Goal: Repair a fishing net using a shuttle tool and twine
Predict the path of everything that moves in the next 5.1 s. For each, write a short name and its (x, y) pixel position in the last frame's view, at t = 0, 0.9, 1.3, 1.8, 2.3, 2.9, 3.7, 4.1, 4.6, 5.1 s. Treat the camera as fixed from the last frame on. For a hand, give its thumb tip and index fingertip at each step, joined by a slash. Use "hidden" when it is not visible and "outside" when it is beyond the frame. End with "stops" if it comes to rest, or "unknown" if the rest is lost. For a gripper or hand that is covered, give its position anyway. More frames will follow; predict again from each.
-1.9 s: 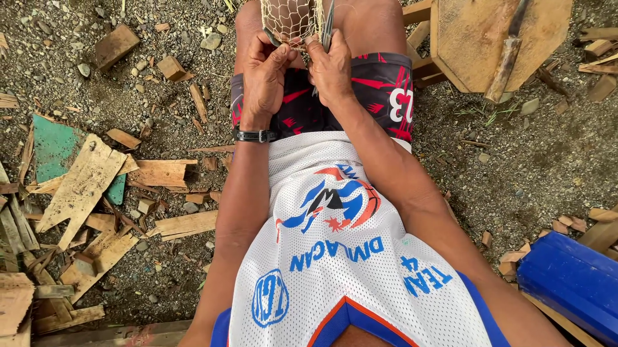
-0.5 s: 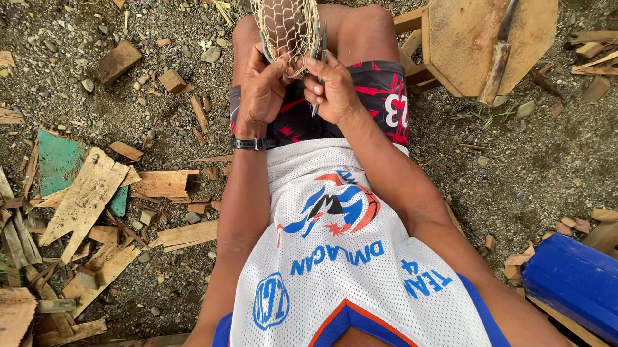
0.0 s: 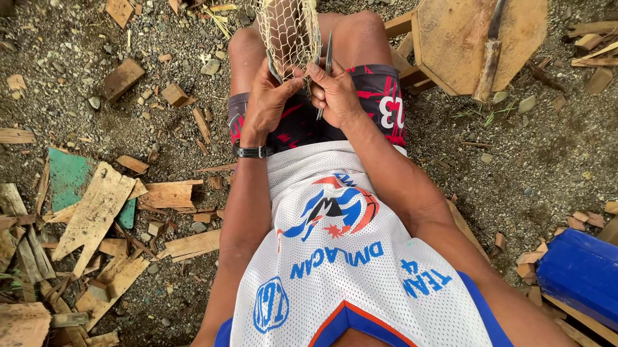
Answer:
cream mesh fishing net: (290, 34) (287, 26) (304, 30) (295, 25) (281, 20) (286, 24) (284, 27) (282, 24) (292, 21) (301, 23)
slim gray netting shuttle: (325, 75) (330, 80) (334, 79) (329, 79) (345, 68) (316, 71) (328, 48) (319, 60) (329, 71) (334, 67)
left hand: (301, 81)/(292, 66) (290, 67)/(289, 69) (306, 86)/(298, 68) (297, 76)/(290, 67) (296, 74)/(286, 71) (295, 74)/(287, 73) (294, 74)/(288, 74) (290, 75)/(286, 72) (286, 72)/(278, 61) (289, 68)/(279, 56)
right hand: (310, 66)/(316, 67) (316, 66)/(317, 72) (319, 65)/(322, 70) (311, 71)/(315, 71) (322, 74)/(323, 75) (304, 71)/(307, 65) (306, 60)/(309, 64) (299, 59)/(302, 50) (318, 60)/(323, 59) (322, 58)/(326, 59)

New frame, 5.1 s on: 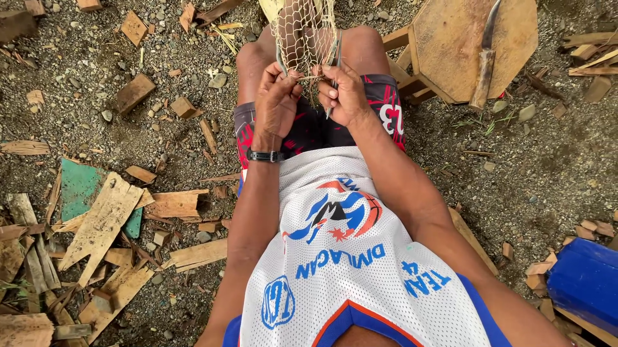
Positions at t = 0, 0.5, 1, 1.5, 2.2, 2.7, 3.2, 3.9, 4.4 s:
cream mesh fishing net: (304, 37) (292, 36) (296, 36) (287, 33) (275, 24) (275, 33) (279, 30) (284, 8) (294, 25)
slim gray netting shuttle: (335, 77) (335, 74) (334, 75) (325, 81) (318, 89) (318, 87) (321, 85) (332, 98) (339, 84)
left hand: (292, 78)/(283, 67) (290, 79)/(290, 70) (305, 90)/(292, 73) (295, 78)/(283, 69) (267, 77)/(259, 67) (273, 78)/(239, 54) (264, 79)/(268, 75) stops
right hand: (324, 69)/(327, 70) (322, 65)/(324, 68) (322, 68)/(322, 68) (308, 77)/(313, 70) (295, 86)/(302, 77) (302, 81)/(305, 77) (308, 79)/(309, 72) (325, 73)/(322, 69) (333, 71)/(328, 68)

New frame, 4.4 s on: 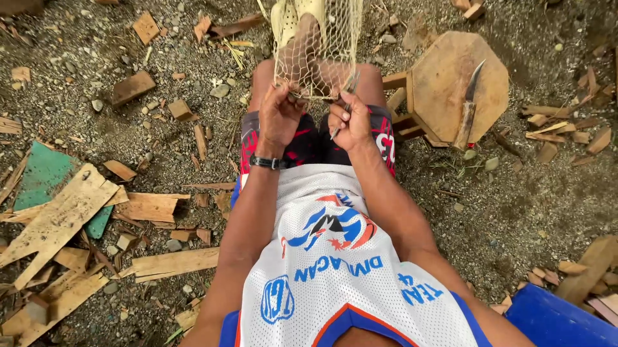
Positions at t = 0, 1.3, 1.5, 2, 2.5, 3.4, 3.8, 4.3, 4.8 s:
cream mesh fishing net: (317, 48) (242, 24) (252, 23) (317, 23) (316, 29) (294, 25) (318, 5) outside outside
slim gray netting shuttle: (346, 106) (313, 80) (313, 83) (366, 98) (365, 64) (322, 67) (354, 71) (371, 76) (364, 84)
left hand: (287, 87)/(285, 85) (190, 74)/(200, 66) (200, 73)/(209, 67) (254, 49)/(248, 52) (287, 49)/(285, 49) (277, 57)/(278, 59) (295, 46)/(295, 33) (281, 7)/outside outside
right hand: (342, 94)/(338, 91) (310, 59)/(300, 57) (308, 63)/(305, 67) (370, 64)/(369, 72) (348, 57)/(354, 51) (309, 55)/(311, 61) (350, 61)/(345, 63) (369, 65)/(366, 69) (365, 64)/(364, 71)

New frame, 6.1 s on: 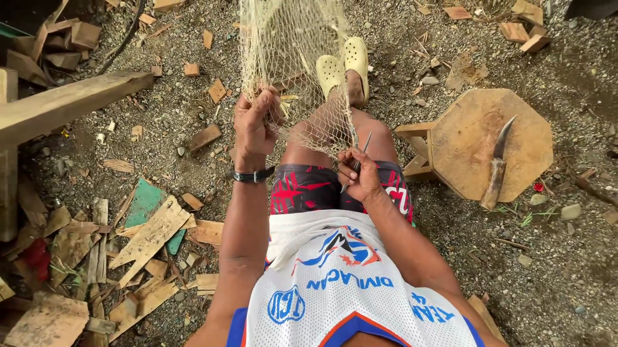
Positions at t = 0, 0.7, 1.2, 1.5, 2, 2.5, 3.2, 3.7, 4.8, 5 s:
cream mesh fishing net: (297, 67) (299, 77) (284, 54) (279, 67) (276, 69) (267, 57) (261, 61) (270, 64) (274, 70) (268, 69)
slim gray netting shuttle: (357, 162) (354, 155) (411, 130) (470, 128) (445, 146) stops
curved knife with wooden handle: (497, 162) (497, 162) (497, 162) (497, 162) (497, 154) (550, 134) (292, 124) (302, 110) (315, 185) (346, 140)
left hand: (268, 92)/(267, 96) (279, 105)/(277, 107) (286, 103)/(270, 99) (280, 105)/(275, 109) (269, 108)/(268, 104) (261, 108)/(249, 118) (260, 117)/(260, 112) (276, 111)/(281, 105) (272, 111)/(276, 101) (267, 109)/(261, 90)
right hand: (353, 148)/(349, 156) (348, 143)/(347, 148) (401, 139)/(405, 132) (465, 141)/(468, 147) (481, 150)/(496, 154) (543, 133)/(540, 133) (277, 132)/(283, 117) (285, 115)/(293, 107) (287, 187)/(301, 198) (368, 91)/(338, 125)

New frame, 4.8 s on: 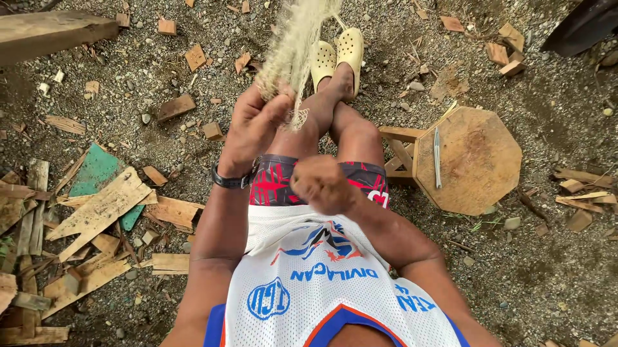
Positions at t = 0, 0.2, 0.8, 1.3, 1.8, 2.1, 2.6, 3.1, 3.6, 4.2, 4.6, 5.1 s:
cream mesh fishing net: (295, 56) (289, 54) (282, 52) (299, 60) (310, 63) (311, 65) (310, 65) (323, 68) (331, 70) (256, 32) (171, 21) (129, 20)
curved knife with wooden handle: (314, 183) (353, 141) (326, 106) (340, 108) (337, 108) (330, 105) (327, 105) (329, 113) (415, 127) (482, 138) (486, 142) (481, 150)
left hand: (285, 101)/(290, 91) (281, 99)/(276, 76) (283, 95)/(285, 90) (309, 101)/(304, 90) (316, 110)/(314, 110) (319, 112)/(316, 110) (313, 115)/(314, 114) (324, 115)/(329, 116) (318, 129)/(326, 125) (226, 80)/(222, 71) (86, 65)/(83, 63) (26, 57)/(24, 61)
right hand: (296, 189)/(304, 199) (394, 99)/(356, 128) (294, 107)/(304, 92) (312, 109)/(311, 108) (328, 122)/(327, 117) (336, 111)/(324, 122) (334, 111)/(324, 129) (335, 138)/(328, 130) (333, 218)/(328, 213) (481, 135)/(477, 150) (482, 139)/(484, 147) (476, 148)/(482, 155)

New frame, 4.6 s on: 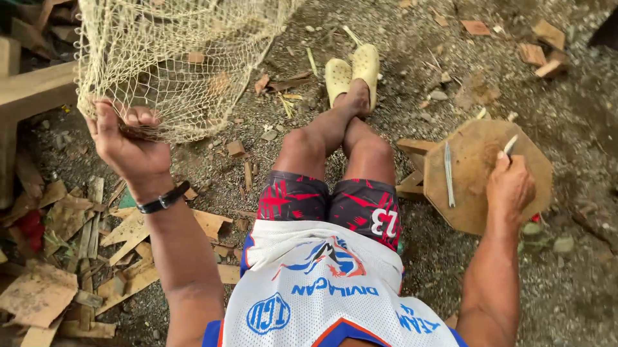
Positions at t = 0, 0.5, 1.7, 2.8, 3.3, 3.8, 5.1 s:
cream mesh fishing net: (174, 63) (142, 64) (177, 107) (240, 126) (220, 131) (197, 124) (216, 101)
slim gray netting shuttle: (449, 174) (449, 174) (449, 174) (448, 164) (286, 148) (239, 146) (226, 118)
curved knife with wooden handle: (507, 157) (502, 166) (494, 197) stops
left hand: (101, 107)/(102, 105) (60, 103)/(60, 106) (115, 119)/(115, 109) (216, 135)/(219, 133) (195, 142)/(203, 143) (143, 143)/(154, 140) (169, 136)/(165, 122)
right hand: (503, 154)/(508, 162) (497, 164)/(505, 171) (353, 145)/(345, 137) (451, 163)/(456, 163) (296, 152)/(295, 143) (239, 150)/(233, 142) (236, 127)/(233, 119)

